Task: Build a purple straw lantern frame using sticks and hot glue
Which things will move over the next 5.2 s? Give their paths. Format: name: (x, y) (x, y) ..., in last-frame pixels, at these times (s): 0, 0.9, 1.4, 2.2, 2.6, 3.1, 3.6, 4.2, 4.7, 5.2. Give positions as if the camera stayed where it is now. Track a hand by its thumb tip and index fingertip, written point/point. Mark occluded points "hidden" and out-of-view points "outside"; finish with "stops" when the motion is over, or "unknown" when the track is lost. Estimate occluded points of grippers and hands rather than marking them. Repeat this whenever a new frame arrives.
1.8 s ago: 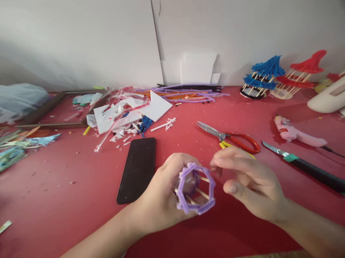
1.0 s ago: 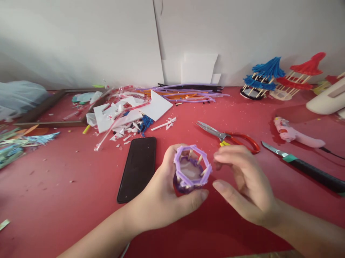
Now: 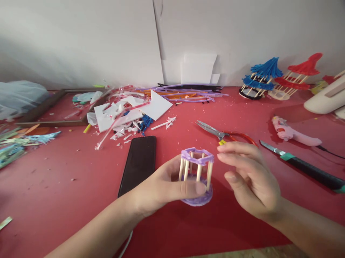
purple straw and stick lantern frame: (196, 176) (200, 178) (198, 168) (166, 141) (187, 162) (186, 162) (185, 157) (183, 141) stops
long purple straw: hidden hidden hidden hidden hidden hidden hidden (196, 69) (204, 96) (213, 104)
left hand: (210, 191)/(205, 178) (219, 201)/(212, 181) (212, 190)/(207, 163) (182, 151)/(167, 130) (191, 176)/(187, 150) (192, 186)/(183, 149) (194, 179)/(181, 145) (188, 156)/(173, 125) (125, 140)/(128, 142) (127, 211)/(122, 218)
right hand: (226, 172)/(218, 156) (220, 169)/(217, 170) (225, 171)/(220, 164) (187, 154)/(188, 159) (152, 100)/(151, 95) (187, 101)/(187, 97) (187, 95)/(187, 91) (214, 83)/(208, 78) (214, 103)/(212, 92) (220, 115)/(219, 112)

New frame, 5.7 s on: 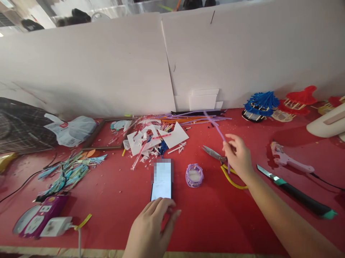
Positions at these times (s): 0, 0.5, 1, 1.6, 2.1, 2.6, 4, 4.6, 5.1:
long purple straw: (223, 136) (203, 153) (204, 158) (192, 157) (227, 161) (230, 162) (222, 177) (195, 195) (199, 190)
scissors with red and yellow handles: (223, 160) (223, 160) (223, 160) (223, 160) (223, 160) (223, 160) (223, 160) (225, 161) (249, 200)
left hand: (175, 208)/(174, 211) (208, 182)/(210, 198) (189, 201)/(193, 224) (182, 197)/(182, 206) (158, 218)/(158, 221) (157, 215)/(159, 216) (200, 193)/(203, 196) (187, 210)/(191, 218) (190, 205)/(195, 210)
right hand: (222, 143)/(223, 138) (202, 167)/(200, 171) (229, 104)/(226, 113) (192, 143)/(188, 152) (228, 143)/(225, 148) (229, 145)/(225, 150) (210, 179)/(207, 184) (243, 179)/(237, 171) (248, 198)/(262, 220)

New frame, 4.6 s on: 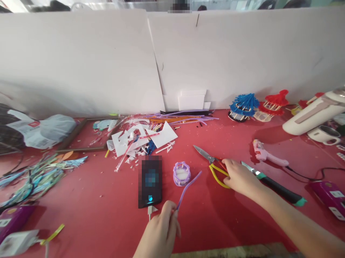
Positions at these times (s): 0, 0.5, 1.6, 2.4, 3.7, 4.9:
long purple straw: (182, 196) (186, 191) (195, 187) (195, 189) (198, 174) (200, 176)
scissors with red and yellow handles: (212, 161) (234, 198) (233, 198) (236, 203) (231, 194) (229, 194)
left hand: (173, 212)/(177, 221) (177, 207)/(182, 212) (183, 205)/(188, 208) (185, 200)/(190, 203) (184, 188)/(187, 188) (185, 191)/(188, 188)
right hand: (230, 177)/(224, 170) (233, 195)/(246, 216) (226, 205)/(245, 212) (231, 208)/(251, 218) (227, 194)/(241, 213) (224, 201)/(244, 209)

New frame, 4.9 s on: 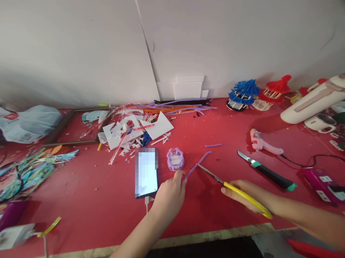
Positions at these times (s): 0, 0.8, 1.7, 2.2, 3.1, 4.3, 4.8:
long purple straw: (196, 166) (190, 170) (195, 166) (196, 163) (195, 163) (204, 156) (204, 156)
scissors with red and yellow handles: (224, 183) (224, 185) (223, 182) (223, 180) (224, 179) (216, 126) (213, 125)
left hand: (181, 181)/(184, 178) (176, 184)/(178, 179) (182, 179)/(184, 181) (184, 178)/(185, 179) (183, 178)/(184, 180) (191, 169)/(196, 161) (168, 172)/(157, 150)
right hand: (219, 189)/(237, 195) (221, 186)/(237, 200) (218, 184)/(236, 198) (218, 189)/(237, 192) (219, 189)/(238, 189) (217, 130)/(223, 130) (201, 151)/(201, 137)

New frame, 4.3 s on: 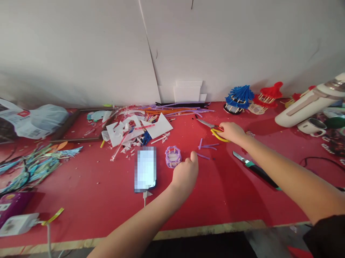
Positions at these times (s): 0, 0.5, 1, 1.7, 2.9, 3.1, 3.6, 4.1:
purple straw and stick lantern frame: (173, 157) (173, 157) (178, 159) (179, 161) (184, 168) (183, 169) (185, 171) (187, 174)
pink hot glue gun: (255, 145) (255, 145) (255, 145) (255, 145) (254, 140) (253, 139) (229, 161) (227, 165)
short purple straw piece: (201, 143) (200, 143) (184, 150) (179, 158) (206, 170) stops
left hand: (188, 167)/(193, 160) (166, 168)/(156, 147) (178, 166)/(170, 148) (179, 171)/(175, 151) (174, 175)/(176, 169) (178, 178)/(175, 171) (182, 181)/(182, 163) (181, 186)/(186, 163)
right hand: (214, 131)/(220, 132) (199, 151)/(199, 137) (186, 160)/(183, 138) (182, 169)/(174, 147) unknown

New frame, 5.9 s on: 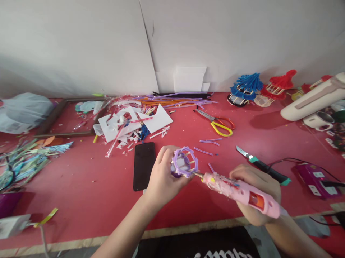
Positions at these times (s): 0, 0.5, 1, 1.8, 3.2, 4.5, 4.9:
purple straw and stick lantern frame: (184, 163) (181, 161) (169, 157) (185, 165) (192, 173) (194, 178) (194, 178)
pink hot glue gun: (239, 191) (239, 193) (245, 175) (256, 144) stops
short purple straw piece: (212, 169) (212, 169) (212, 169) (204, 165) (197, 172) (199, 178) (200, 177)
left hand: (193, 170)/(184, 155) (190, 166)/(180, 153) (180, 165)/(172, 154) (180, 173)/(182, 153) (194, 185)/(193, 160) (198, 190)/(196, 164) (198, 190)/(197, 163)

